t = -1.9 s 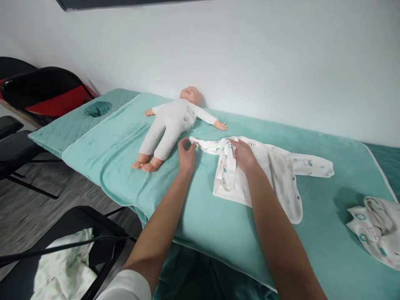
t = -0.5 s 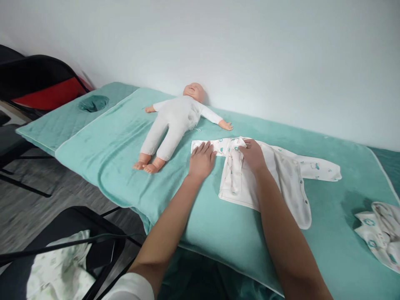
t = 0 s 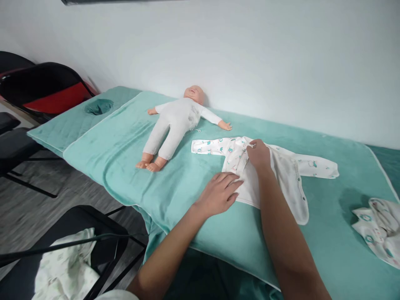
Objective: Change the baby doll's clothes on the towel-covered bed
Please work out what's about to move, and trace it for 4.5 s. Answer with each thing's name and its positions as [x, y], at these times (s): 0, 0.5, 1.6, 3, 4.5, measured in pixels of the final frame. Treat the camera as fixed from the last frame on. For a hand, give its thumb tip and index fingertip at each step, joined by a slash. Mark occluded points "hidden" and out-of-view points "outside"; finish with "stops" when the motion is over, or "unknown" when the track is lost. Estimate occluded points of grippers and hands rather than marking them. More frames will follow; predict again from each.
left hand: [237, 195]/[244, 184] [227, 190]/[239, 188] [214, 174]/[212, 179] [220, 180]/[222, 176] [221, 181]/[223, 180]
right hand: [249, 149]/[249, 145] [247, 148]/[248, 146] [242, 139]/[242, 135] [228, 145]/[228, 144] [230, 148]/[236, 140]

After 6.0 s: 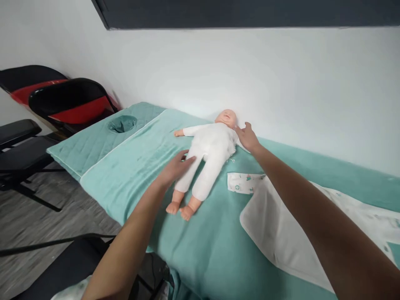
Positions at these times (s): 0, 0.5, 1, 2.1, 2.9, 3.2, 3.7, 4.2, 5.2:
baby doll: [211, 147] [228, 149] [357, 227] [347, 223] [342, 219] [345, 221] [335, 219] [343, 224] [329, 225]
white patterned baby shirt: [303, 229] [303, 229] [303, 229] [287, 216] [292, 220] [292, 222] [289, 215] [332, 236] [324, 231]
left hand: [195, 156]/[191, 153] [219, 150]/[224, 155] [362, 239]/[333, 215] [273, 187]/[272, 186] [272, 185]/[269, 185] [275, 185]/[274, 183] [270, 187]/[259, 182] [325, 190]/[316, 194] [352, 201]/[345, 190]

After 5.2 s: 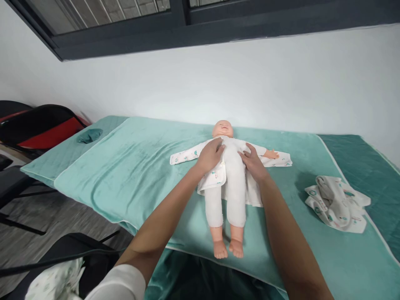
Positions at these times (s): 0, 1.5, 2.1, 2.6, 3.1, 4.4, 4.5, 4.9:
baby doll: [226, 167] [215, 164] [219, 167] [220, 170] [220, 170] [222, 165] stops
white patterned baby shirt: [222, 171] hidden [236, 168] [222, 165] [219, 163] [222, 159] stops
left hand: [222, 145]/[224, 141] [240, 149]/[244, 150] [245, 144]/[250, 144] [215, 141]/[222, 141] [197, 192]/[196, 179] [205, 150]/[211, 150] [206, 148]/[212, 148] [186, 141]/[193, 139]

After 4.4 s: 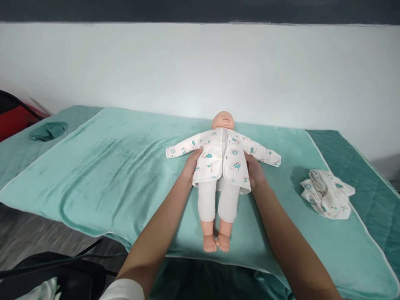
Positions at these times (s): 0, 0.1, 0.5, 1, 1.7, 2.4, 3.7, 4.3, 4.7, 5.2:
white patterned baby pants: [327, 194] [327, 194] [327, 194] [327, 194] [327, 194] [327, 194] [331, 192] [276, 193] [245, 187] [212, 202]
left hand: [204, 148]/[209, 148] [205, 145]/[210, 145] [180, 138]/[187, 136] [171, 139]/[172, 138] [170, 144]/[166, 140] [196, 181]/[196, 176] [188, 190]/[192, 183] [222, 214]/[224, 196] [213, 212]/[214, 198] [178, 186]/[175, 177]

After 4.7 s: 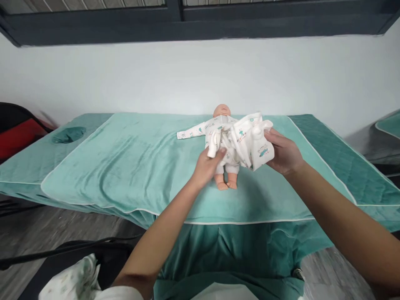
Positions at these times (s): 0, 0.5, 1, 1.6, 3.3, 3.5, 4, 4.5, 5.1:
white patterned baby pants: [244, 142] [225, 145] [227, 165] [214, 162] [229, 164] [222, 161] [225, 166] [231, 194] [232, 181]
left hand: [226, 151]/[225, 150] [205, 132]/[203, 126] [215, 111]/[208, 108] [200, 109]/[197, 122] [234, 151]/[233, 146] [230, 141]/[229, 138] [229, 149]/[230, 145] [232, 180]/[232, 180] [240, 173]/[239, 168]
right hand: [263, 131]/[254, 133] [252, 139]/[250, 135] [220, 133]/[212, 107] [227, 140]/[233, 139] unknown

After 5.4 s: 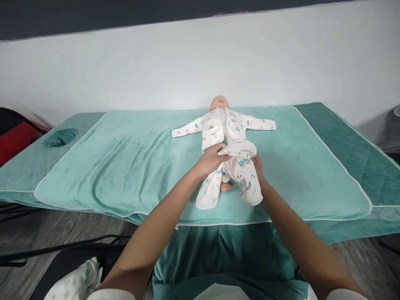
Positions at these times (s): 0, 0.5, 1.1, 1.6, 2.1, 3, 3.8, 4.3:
white patterned baby pants: [233, 171] [244, 161] [234, 150] [231, 151] [228, 152] [229, 148] [238, 173] [238, 184]
left hand: [234, 156]/[230, 154] [243, 155]/[242, 148] [225, 136]/[231, 131] [225, 139]/[221, 134] [227, 132]/[220, 134] [224, 131]/[222, 132] [235, 177]/[230, 176] [229, 192]/[229, 195]

